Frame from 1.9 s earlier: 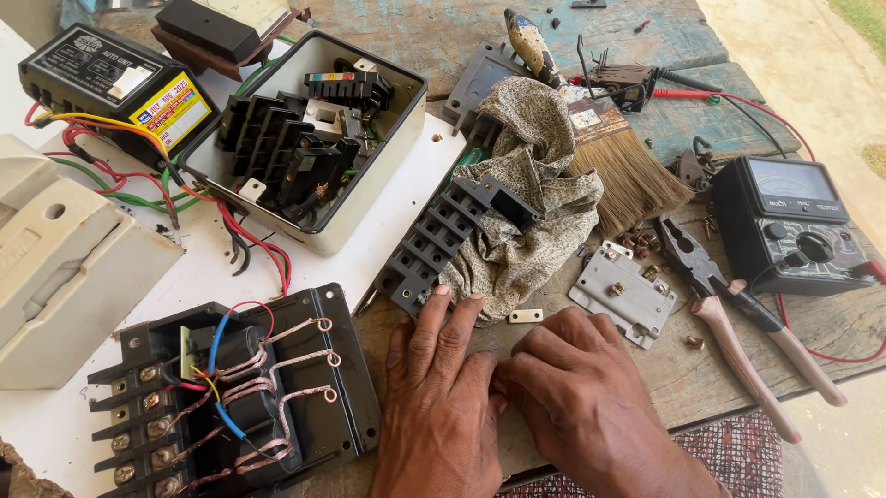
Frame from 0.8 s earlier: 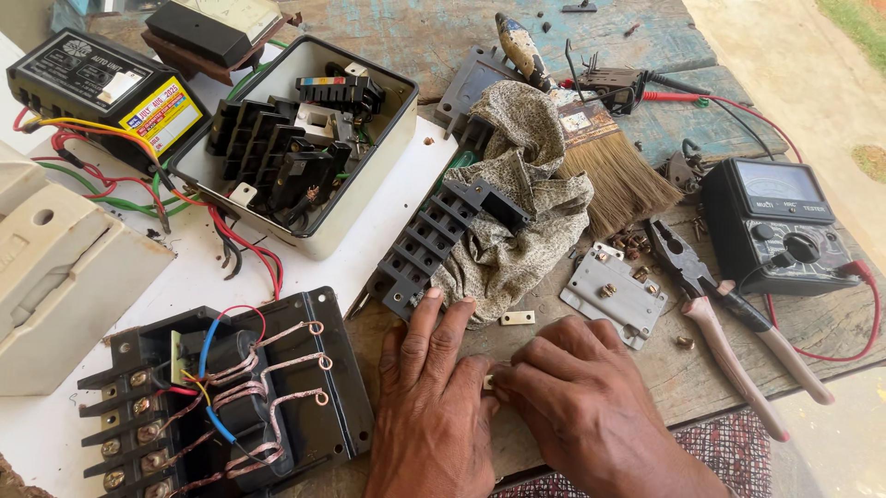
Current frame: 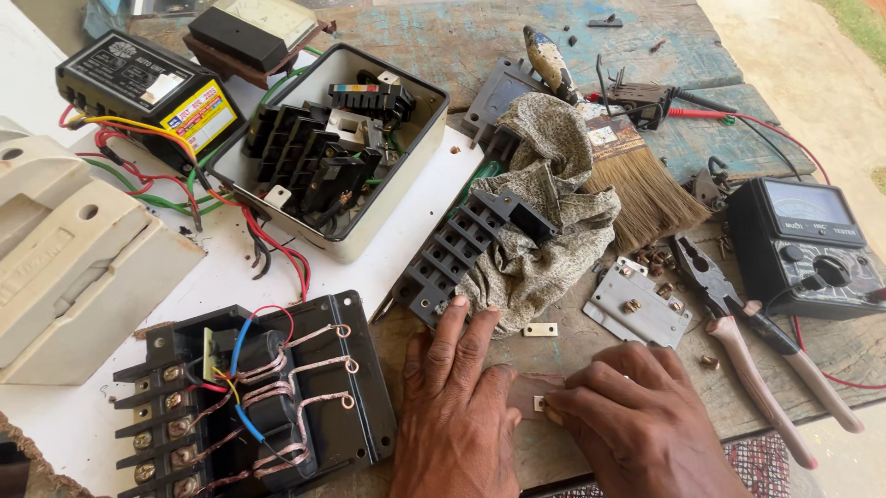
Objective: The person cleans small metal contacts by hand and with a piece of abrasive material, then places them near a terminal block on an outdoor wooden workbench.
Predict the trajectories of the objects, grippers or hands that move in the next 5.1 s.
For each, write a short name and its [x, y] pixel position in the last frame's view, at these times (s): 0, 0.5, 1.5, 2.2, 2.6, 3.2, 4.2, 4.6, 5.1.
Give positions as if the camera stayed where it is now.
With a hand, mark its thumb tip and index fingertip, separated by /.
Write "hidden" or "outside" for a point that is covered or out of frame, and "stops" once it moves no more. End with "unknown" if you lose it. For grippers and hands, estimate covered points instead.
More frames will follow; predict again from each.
small metal contact strip with two holes: [540, 404] [529, 399] [510, 391] [516, 387] [529, 390] [547, 394] [557, 325] stops
small metal contact strip with two holes: hidden hidden hidden hidden hidden hidden [609, 394] [562, 409] [549, 405]
left hand: [521, 413]/[508, 377] [502, 404]/[500, 375] [503, 403]/[498, 379] [509, 417]/[500, 386] [506, 413]/[504, 379] [522, 416]/[509, 380] [529, 418]/[515, 378] stops
right hand: [535, 414]/[532, 392] [538, 410]/[527, 385] [544, 418]/[529, 394] [539, 407]/[530, 386] [528, 405]/[527, 392] [558, 403]/[560, 390] [621, 415]/[624, 391] [575, 439]/[585, 414] [572, 425]/[570, 399]

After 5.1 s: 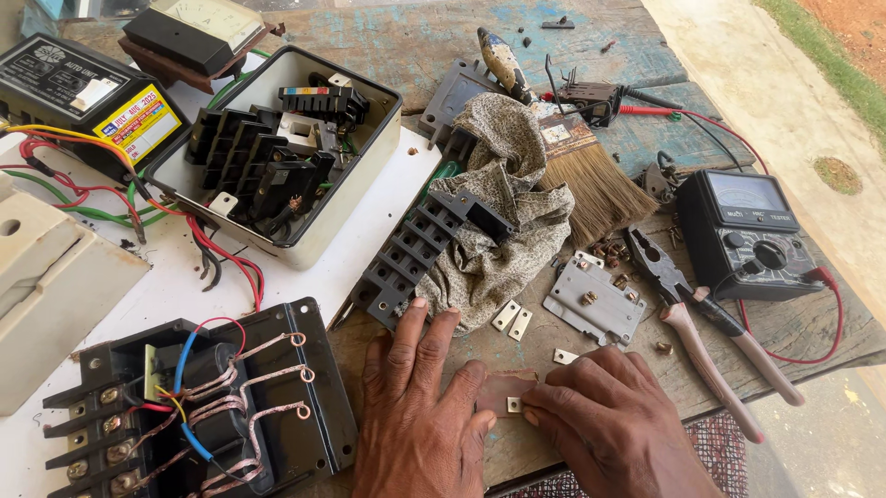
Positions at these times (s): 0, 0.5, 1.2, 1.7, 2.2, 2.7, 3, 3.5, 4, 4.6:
small metal contact strip with two holes: [516, 405] [520, 401] [517, 398] [503, 388] [478, 396] [523, 408] [488, 397] [523, 405] [496, 391] [487, 396]
right hand: [539, 425]/[537, 398] [507, 407]/[509, 387] [522, 407]/[527, 394] [518, 404]/[519, 388] [518, 423]/[515, 400] [521, 415]/[529, 401] [516, 420]/[514, 397] [512, 410]/[522, 393] [518, 412]/[520, 394] [503, 413]/[506, 394]

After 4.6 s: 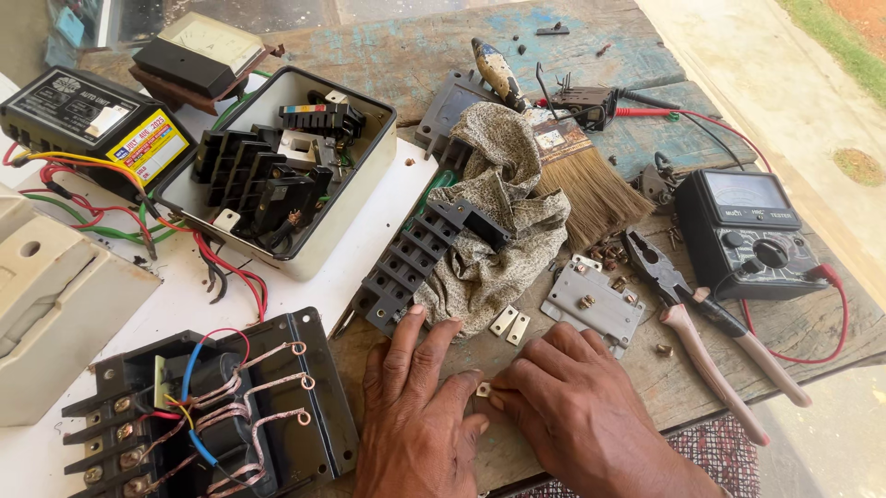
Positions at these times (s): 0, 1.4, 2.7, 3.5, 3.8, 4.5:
small metal contact strip with two holes: [485, 390] [488, 397] [485, 388] [494, 391] [497, 392] [511, 395]

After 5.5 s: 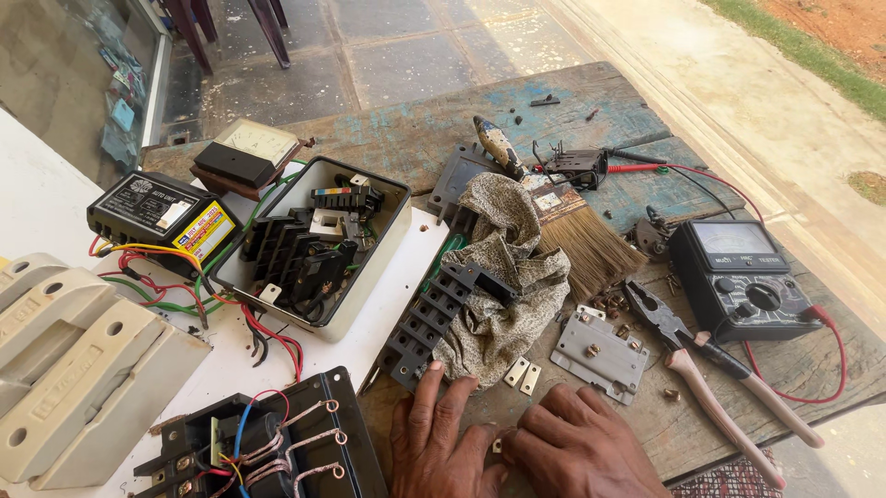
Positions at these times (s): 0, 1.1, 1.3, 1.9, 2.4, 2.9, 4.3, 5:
small metal contact strip with two holes: [498, 445] [521, 444] [509, 445] [511, 444] [491, 448] [503, 446] [498, 445] [528, 447]

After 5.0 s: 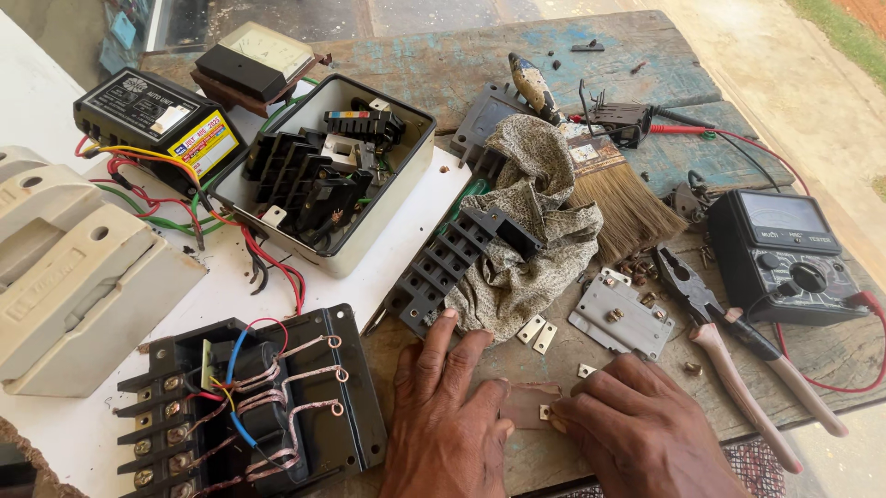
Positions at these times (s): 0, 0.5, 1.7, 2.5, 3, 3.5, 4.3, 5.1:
small metal contact strip with two holes: [547, 412] [528, 414] [510, 393] [535, 339] stops
small metal contact strip with two holes: [587, 371] [587, 371] [587, 371] [587, 371] [601, 375] [542, 413] hidden [541, 400]
right hand: [535, 424]/[536, 402] [555, 433]/[557, 401] [540, 421]/[535, 396] [667, 319]/[654, 298] [616, 396]/[623, 376] [578, 418]/[577, 395] [549, 419]/[537, 397] [553, 417]/[552, 397]

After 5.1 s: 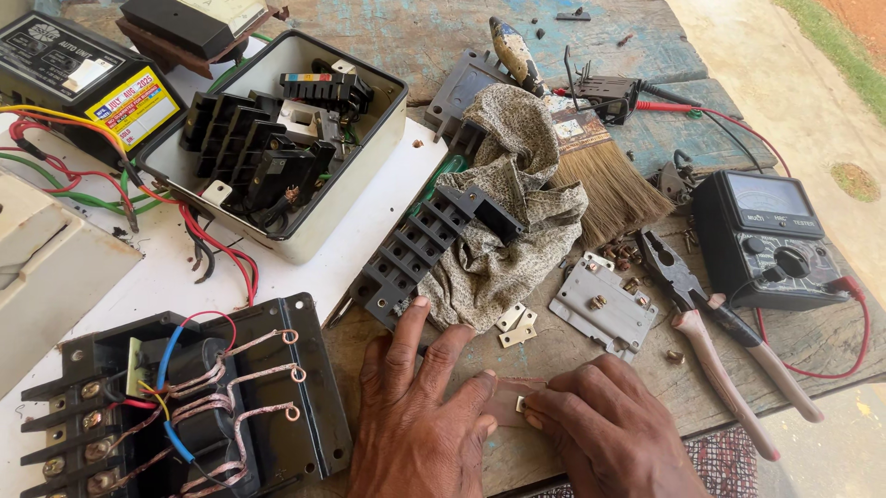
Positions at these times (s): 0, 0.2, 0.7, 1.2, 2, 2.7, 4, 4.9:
small metal contact strip with two holes: [522, 404] [486, 400] [524, 404] [494, 394] [505, 397] [515, 400] [514, 406] [490, 405]
right hand: [535, 422]/[534, 402] [528, 436]/[515, 407] [519, 415]/[506, 387] [536, 424]/[518, 396] [531, 423]/[510, 391] [530, 430]/[522, 389] [520, 416]/[508, 396] [524, 432]/[513, 400]

